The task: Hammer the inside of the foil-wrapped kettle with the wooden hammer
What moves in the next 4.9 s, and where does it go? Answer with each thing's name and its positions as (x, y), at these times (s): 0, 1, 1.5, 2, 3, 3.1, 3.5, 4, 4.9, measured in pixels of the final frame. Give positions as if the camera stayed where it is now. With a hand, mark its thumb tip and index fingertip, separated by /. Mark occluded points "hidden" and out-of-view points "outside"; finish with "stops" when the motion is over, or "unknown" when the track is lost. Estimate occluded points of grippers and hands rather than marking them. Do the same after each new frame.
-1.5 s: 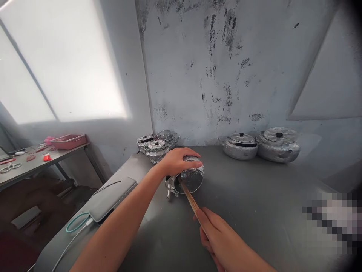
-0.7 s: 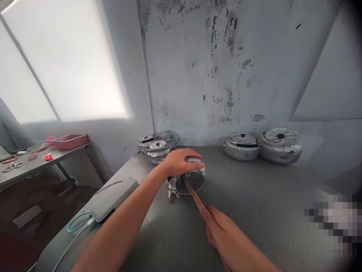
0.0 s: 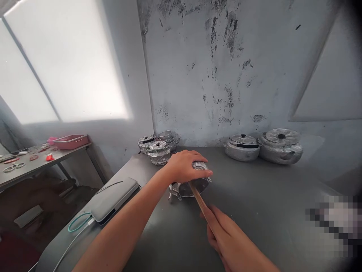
wooden hammer: (204, 209) (203, 212) (202, 213) (208, 208) (204, 209) (204, 207) (202, 210) (203, 209) (213, 198)
left hand: (213, 173)/(210, 164) (215, 175)/(210, 164) (214, 175)/(210, 164) (213, 177)/(211, 166) (212, 176)/(211, 165) (212, 176)/(211, 165) (212, 176)/(211, 165) (212, 176)/(211, 165) (206, 175)/(205, 159)

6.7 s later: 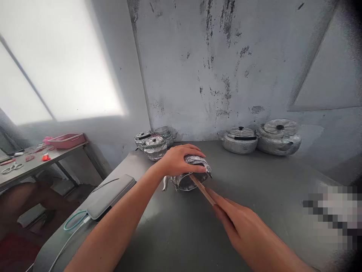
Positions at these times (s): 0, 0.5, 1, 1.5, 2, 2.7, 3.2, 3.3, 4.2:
wooden hammer: (205, 193) (202, 192) (199, 190) (199, 192) (201, 191) (198, 194) (199, 193) (198, 194) (204, 195)
left hand: (206, 170)/(207, 159) (204, 166)/(204, 157) (202, 163)/(203, 156) (202, 164)/(203, 156) (202, 164)/(203, 156) (203, 164)/(203, 156) (203, 164)/(203, 156) (203, 164)/(204, 156) (207, 169)/(207, 159)
right hand: (216, 206)/(199, 191) (210, 199)/(196, 183) (206, 195)/(192, 179) (204, 199)/(191, 180) (206, 196)/(193, 183) (204, 200)/(189, 185) (204, 198)/(190, 186) (204, 199)/(189, 189) (213, 205)/(198, 188)

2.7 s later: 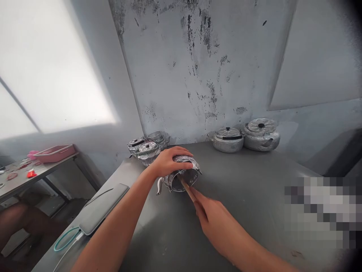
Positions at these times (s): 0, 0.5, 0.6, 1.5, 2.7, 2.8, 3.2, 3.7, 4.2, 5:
wooden hammer: (191, 195) (192, 194) (192, 195) (198, 196) (197, 194) (196, 194) (195, 194) (197, 195) (199, 196) (200, 195)
left hand: (194, 166)/(194, 158) (193, 166)/(194, 158) (194, 166)/(194, 158) (198, 170)/(198, 160) (197, 170)/(197, 160) (197, 170)/(197, 160) (192, 165)/(193, 153) (200, 170)/(198, 159) stops
right hand: (197, 201)/(183, 187) (197, 199)/(184, 188) (197, 200)/(183, 191) (206, 204)/(192, 189) (207, 202)/(192, 187) (206, 203)/(190, 187) (204, 204)/(190, 191) (204, 199)/(190, 186) (205, 200)/(194, 197) (209, 203)/(208, 217)

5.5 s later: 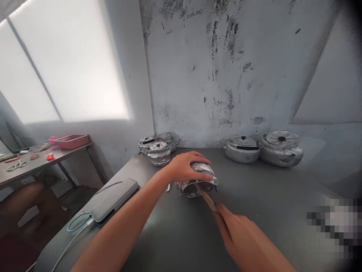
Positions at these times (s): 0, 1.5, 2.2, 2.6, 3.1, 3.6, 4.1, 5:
wooden hammer: (210, 202) (208, 202) (207, 200) (206, 201) (213, 200) (222, 196) (212, 203) (209, 205)
left hand: (212, 179)/(212, 166) (210, 176)/(210, 164) (209, 174)/(209, 163) (209, 173)/(208, 162) (209, 173)/(209, 162) (208, 174)/(205, 156) (207, 183)/(207, 163) (204, 179)/(206, 162)
right hand: (218, 213)/(212, 223) (216, 209)/(219, 232) (213, 204)/(213, 221) (211, 203)/(211, 221) (217, 203)/(218, 219) (224, 199)/(230, 218) (219, 211)/(220, 228) (217, 212)/(218, 230)

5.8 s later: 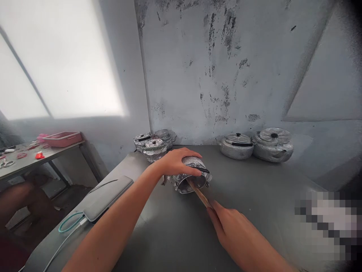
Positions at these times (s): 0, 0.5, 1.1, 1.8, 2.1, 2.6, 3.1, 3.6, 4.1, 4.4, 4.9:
right hand: (212, 207)/(211, 222) (211, 208)/(208, 219) (213, 210)/(209, 221) (212, 207)/(208, 217) (214, 208)/(209, 217) (214, 207)/(212, 221) (213, 209)/(210, 223) (213, 208)/(211, 224) (215, 209)/(215, 227) (213, 204)/(211, 219) (209, 202)/(205, 212)

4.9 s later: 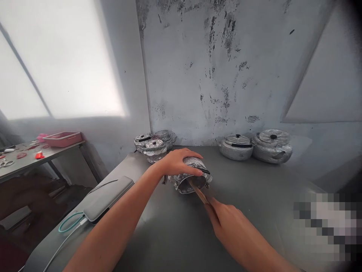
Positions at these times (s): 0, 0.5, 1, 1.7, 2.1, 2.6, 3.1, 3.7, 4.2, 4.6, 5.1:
left hand: (203, 173)/(204, 159) (201, 171)/(202, 158) (200, 171)/(201, 158) (201, 176)/(204, 161) (200, 179)/(205, 162) (199, 183)/(203, 162) (201, 183)/(205, 162) (205, 180)/(206, 162) stops
right hand: (209, 203)/(205, 213) (207, 203)/(205, 218) (206, 201)/(203, 217) (209, 207)/(208, 225) (208, 207)/(206, 223) (209, 208)/(208, 224) (212, 212)/(213, 230) (215, 210)/(216, 229) (214, 210)/(216, 229) (214, 206)/(219, 227) unknown

